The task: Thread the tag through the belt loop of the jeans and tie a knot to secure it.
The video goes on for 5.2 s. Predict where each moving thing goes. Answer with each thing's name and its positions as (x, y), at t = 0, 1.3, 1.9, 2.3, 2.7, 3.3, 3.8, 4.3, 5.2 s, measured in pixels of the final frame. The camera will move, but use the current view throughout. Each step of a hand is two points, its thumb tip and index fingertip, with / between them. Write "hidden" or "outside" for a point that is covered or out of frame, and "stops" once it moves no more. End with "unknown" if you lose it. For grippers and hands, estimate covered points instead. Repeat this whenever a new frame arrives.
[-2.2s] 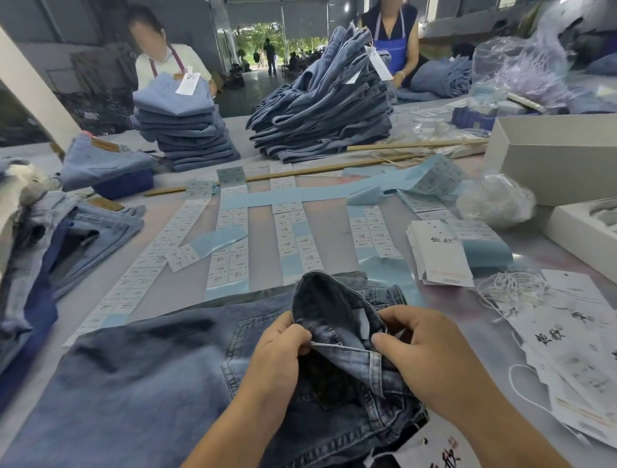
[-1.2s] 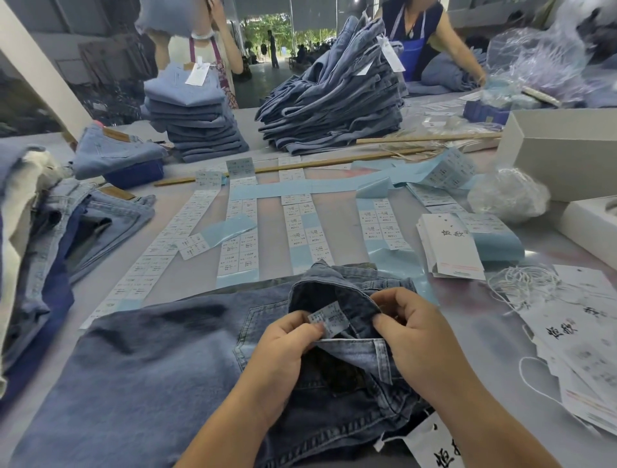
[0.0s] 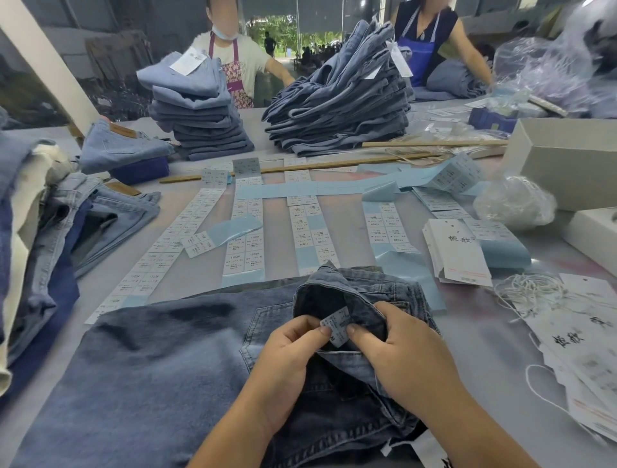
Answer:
blue jeans with leopard-print pocket trim: (231, 367) (272, 325) stops
small printed size sticker: hidden hidden hidden hidden hidden hidden (468, 263) (482, 254) (472, 246)
left hand: (334, 330)/(340, 337) (397, 265)/(397, 271) (394, 253)/(397, 251) (389, 256)/(391, 259) (386, 260)/(394, 257) (386, 255)/(393, 253) (437, 239)/(432, 255) (459, 246)/(462, 251) (464, 244)/(468, 248)
right hand: (349, 320)/(361, 325) (411, 262)/(408, 248) (404, 247)/(400, 247) (406, 248)/(405, 256) (419, 245)/(414, 250) (447, 222)/(443, 225) (480, 268)/(475, 266) (506, 261)/(507, 253) (482, 246)/(482, 252)

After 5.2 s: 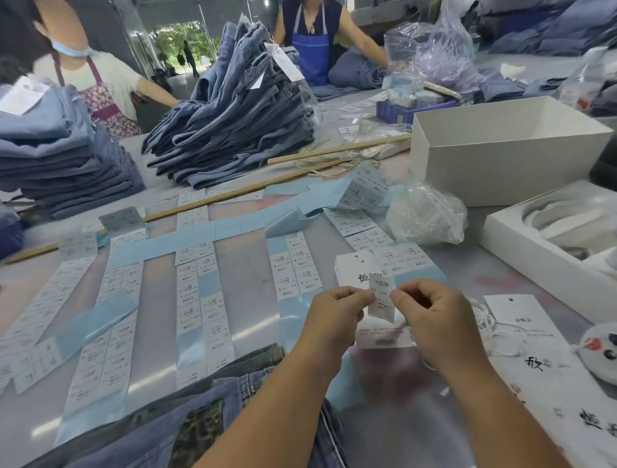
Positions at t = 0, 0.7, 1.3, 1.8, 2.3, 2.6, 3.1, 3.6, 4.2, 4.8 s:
white paper hang tag: (364, 278) (364, 278) (364, 278) (364, 278) (364, 278) (364, 278) (364, 278) (364, 278) (371, 299) (370, 299)
left hand: (372, 296)/(376, 303) (365, 297)/(385, 301) (363, 293)/(362, 293) (357, 299)/(363, 299) (358, 298)/(363, 300) (360, 301)/(364, 300) (369, 308)/(361, 300) (371, 309)/(358, 297) (364, 301)/(349, 314) (361, 284)/(351, 290)
right hand: (393, 292)/(394, 303) (390, 288)/(391, 289) (388, 291)/(387, 295) (395, 287)/(393, 288) (388, 295)/(388, 300) (390, 300)/(386, 301) (383, 306)/(391, 274) (383, 312)/(387, 297) (381, 306)/(399, 297) (389, 290)/(389, 307)

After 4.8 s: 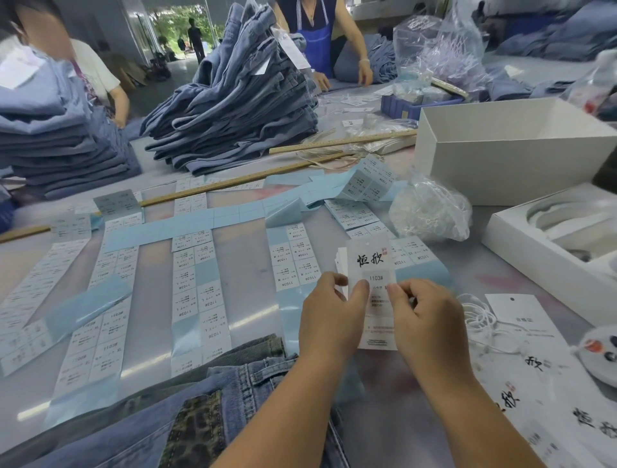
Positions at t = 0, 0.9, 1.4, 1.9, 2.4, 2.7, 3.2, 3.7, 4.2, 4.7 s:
white paper hang tag: (374, 291) (443, 465) outside outside outside outside outside outside outside outside
small printed size sticker: (377, 294) (387, 337) (402, 364) (417, 390) (431, 416) (433, 413) (435, 406) (432, 406) (425, 405) (425, 407)
white tag string: hidden (426, 347) (434, 360) (428, 340) (428, 329) (424, 328) (425, 323) (439, 324) (434, 328) (461, 315)
left hand: (364, 277)/(353, 283) (380, 306)/(380, 295) (404, 363)/(396, 336) (471, 455)/(422, 402) (484, 455)/(419, 389) outside/(420, 394) outside/(421, 394) outside/(418, 391) (468, 450)/(412, 371) (471, 445)/(411, 371)
right hand: (393, 285)/(392, 301) (431, 333)/(428, 335) (437, 310)/(429, 317) (440, 288)/(430, 291) (441, 298)/(432, 302) (438, 302)/(428, 304) (446, 319)/(436, 322) (456, 329)/(449, 339) (451, 326)/(446, 335) (458, 309)/(459, 325)

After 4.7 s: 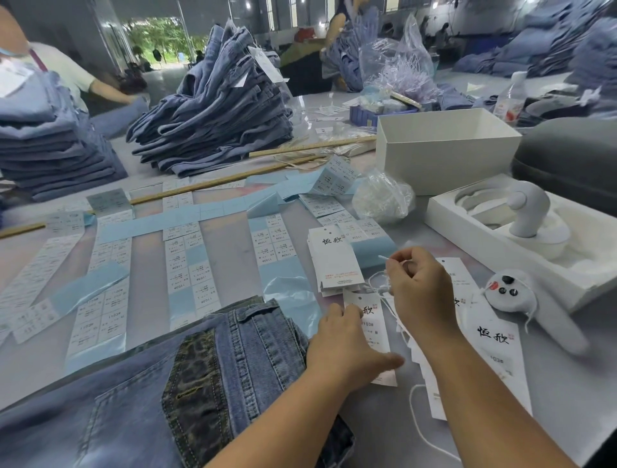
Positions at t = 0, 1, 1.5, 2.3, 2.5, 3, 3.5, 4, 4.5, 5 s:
white paper hang tag: (372, 333) (319, 332) (260, 414) outside outside outside outside (222, 434) (238, 455) (240, 457)
small printed size sticker: (372, 336) (321, 338) (263, 407) outside (208, 467) (192, 466) outside (225, 431) (240, 453) (244, 456)
white tag string: (391, 261) (336, 285) (263, 311) (208, 372) (221, 365) (239, 354) (257, 360) (253, 337) (218, 380) (248, 363)
left hand: (402, 354)/(363, 314) (313, 307)/(315, 279) (252, 343)/(242, 298) (219, 375)/(231, 411) (206, 367)/(213, 391) (187, 370)/(192, 398) (222, 397)/(224, 424) (209, 370)/(165, 325) (228, 371)/(217, 368) (234, 375)/(222, 371)
right hand: (391, 258)/(389, 266) (343, 286)/(335, 282) (271, 294)/(257, 298) (218, 363)/(200, 337) (238, 362)/(217, 376) (292, 337)/(284, 349) (299, 301)/(289, 307) (259, 340)/(248, 332) (223, 370)/(216, 375) (253, 354)/(246, 371)

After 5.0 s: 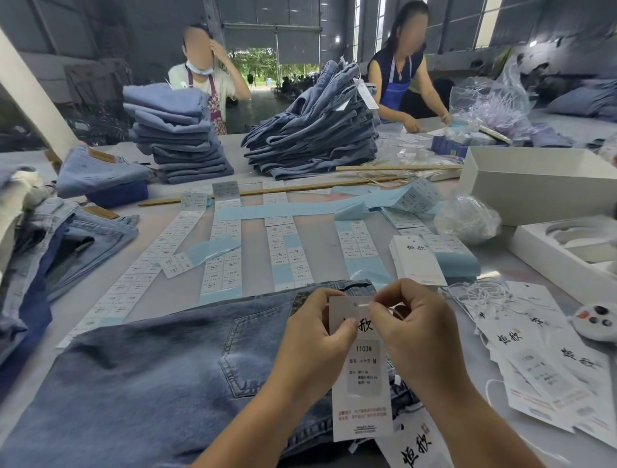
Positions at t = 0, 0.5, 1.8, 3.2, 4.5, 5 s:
white paper hang tag: (361, 369) (367, 371) (377, 401) (370, 404) (404, 419) (385, 406)
small printed size sticker: (363, 369) (370, 371) hidden (374, 407) (398, 399) (393, 403)
white tag string: (371, 306) (375, 307) (376, 320) (376, 346) (368, 334) (367, 333)
left hand: (357, 314)/(355, 305) (364, 317)/(362, 307) (374, 318)/(380, 314) (340, 290)/(332, 281) (368, 335)/(374, 334) (365, 328)/(369, 335)
right hand: (373, 302)/(373, 309) (374, 304)/(374, 310) (373, 323)/(378, 327) (374, 360)/(368, 336) (365, 333)/(365, 325) (368, 321)/(363, 328)

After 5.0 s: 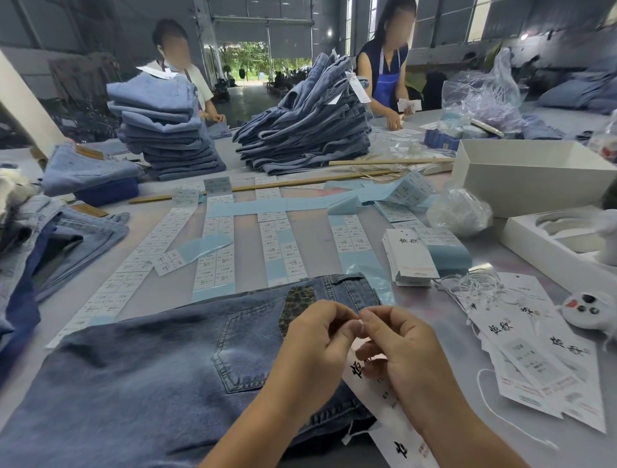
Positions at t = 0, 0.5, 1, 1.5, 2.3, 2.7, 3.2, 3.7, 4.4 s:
white paper hang tag: (378, 398) (381, 390) (397, 399) (446, 438) (417, 434) (430, 446) (439, 452) (434, 450) (442, 441)
small printed size sticker: (386, 394) (395, 399) (404, 403) (448, 443) (420, 446) (436, 460) (450, 460) (445, 458) (449, 446)
white tag string: (360, 326) (360, 326) (382, 330) (397, 338) (394, 344) (402, 363) (393, 352) (389, 344) (383, 331)
left hand: (358, 321)/(361, 328) (357, 321)/(363, 325) (354, 331)/(362, 324) (385, 336)/(382, 325) (392, 346)/(391, 345) (392, 352)/(382, 352) (389, 344)/(389, 358) (375, 344)/(388, 341) (366, 320)/(371, 324)
right hand: (361, 314)/(356, 321) (362, 317)/(358, 335) (398, 307)/(382, 321) (405, 334)/(416, 347) (395, 350)/(397, 360) (403, 365)/(407, 376) (394, 360)/(392, 369) (387, 354)/(380, 355) (396, 340)/(387, 337)

